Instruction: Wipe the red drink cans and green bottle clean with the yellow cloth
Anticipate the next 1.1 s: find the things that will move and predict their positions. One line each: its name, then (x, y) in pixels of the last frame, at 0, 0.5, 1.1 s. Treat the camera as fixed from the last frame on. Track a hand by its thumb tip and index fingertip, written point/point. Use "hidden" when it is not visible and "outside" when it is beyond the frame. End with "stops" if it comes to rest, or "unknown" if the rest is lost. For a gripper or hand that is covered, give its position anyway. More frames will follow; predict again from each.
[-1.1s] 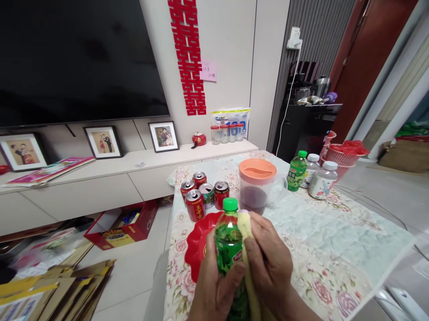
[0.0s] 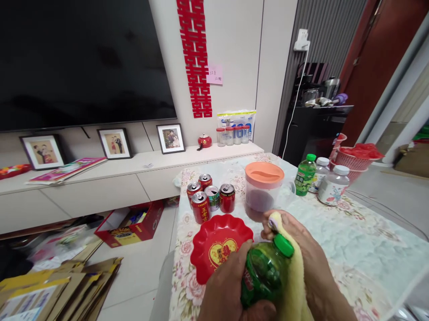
green plastic drink bottle: (265, 275) (239, 229) (241, 239)
yellow cloth: (295, 278) (252, 255) (256, 256)
left hand: (271, 304)/(249, 242) (239, 233)/(227, 208) (247, 246)/(227, 215)
right hand: (276, 215)/(264, 217) (250, 251)/(248, 233) (242, 235)/(245, 240)

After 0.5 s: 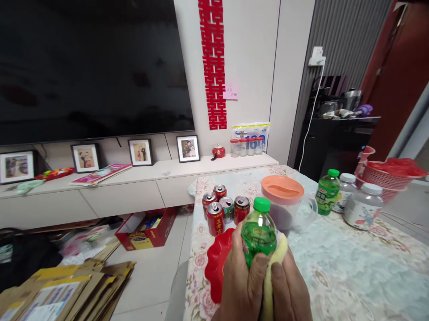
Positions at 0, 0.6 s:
green plastic drink bottle: (258, 245) (259, 256)
left hand: (259, 250)/(245, 221) (267, 265)/(243, 228)
right hand: (269, 271)/(267, 251) (260, 252)/(263, 259)

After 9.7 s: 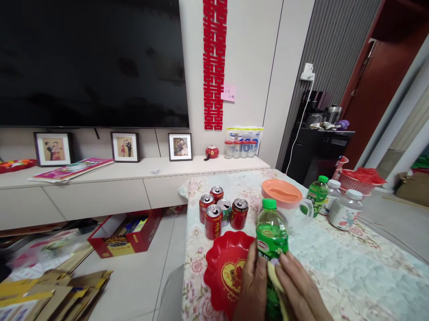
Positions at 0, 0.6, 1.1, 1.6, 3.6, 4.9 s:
green plastic drink bottle: (272, 251) (270, 259) (267, 253) hidden hidden (288, 264)
yellow cloth: (278, 287) (281, 268) (282, 271) (283, 274) hidden (316, 270)
left hand: (266, 253)/(262, 240) (258, 252)/(260, 238) (254, 253)/(252, 238) unknown
right hand: (285, 298)/(277, 272) (282, 236)/(278, 218) unknown

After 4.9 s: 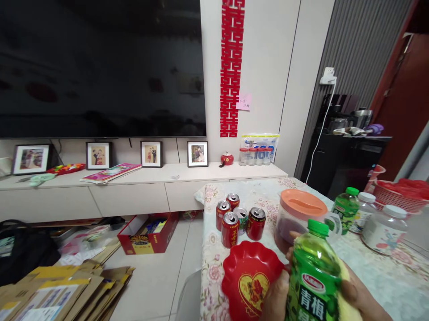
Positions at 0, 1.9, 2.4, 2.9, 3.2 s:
green plastic drink bottle: (313, 284) hidden hidden (303, 267) (295, 260)
yellow cloth: (347, 294) (317, 300) (370, 310) outside (315, 311)
right hand: (346, 267)/(299, 238) (318, 271)/(314, 250) (324, 216)/(303, 217) (329, 246)/(315, 261) (313, 252)/(316, 231)

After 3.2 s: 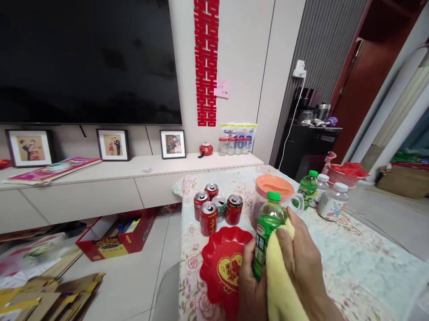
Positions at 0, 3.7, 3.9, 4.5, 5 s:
green plastic drink bottle: (267, 238) (275, 247) (291, 253) (305, 273) (283, 248)
yellow cloth: (282, 278) (294, 294) (313, 280) (344, 270) (307, 271)
left hand: (269, 257)/(258, 239) (272, 263)/(263, 237) (286, 286)/(278, 244) (290, 291)/(299, 270) (287, 276)/(281, 251)
right hand: (281, 229)/(284, 211) (292, 245)/(282, 245) (329, 232)/(316, 221) (322, 230)/(303, 205) (294, 210)/(292, 197)

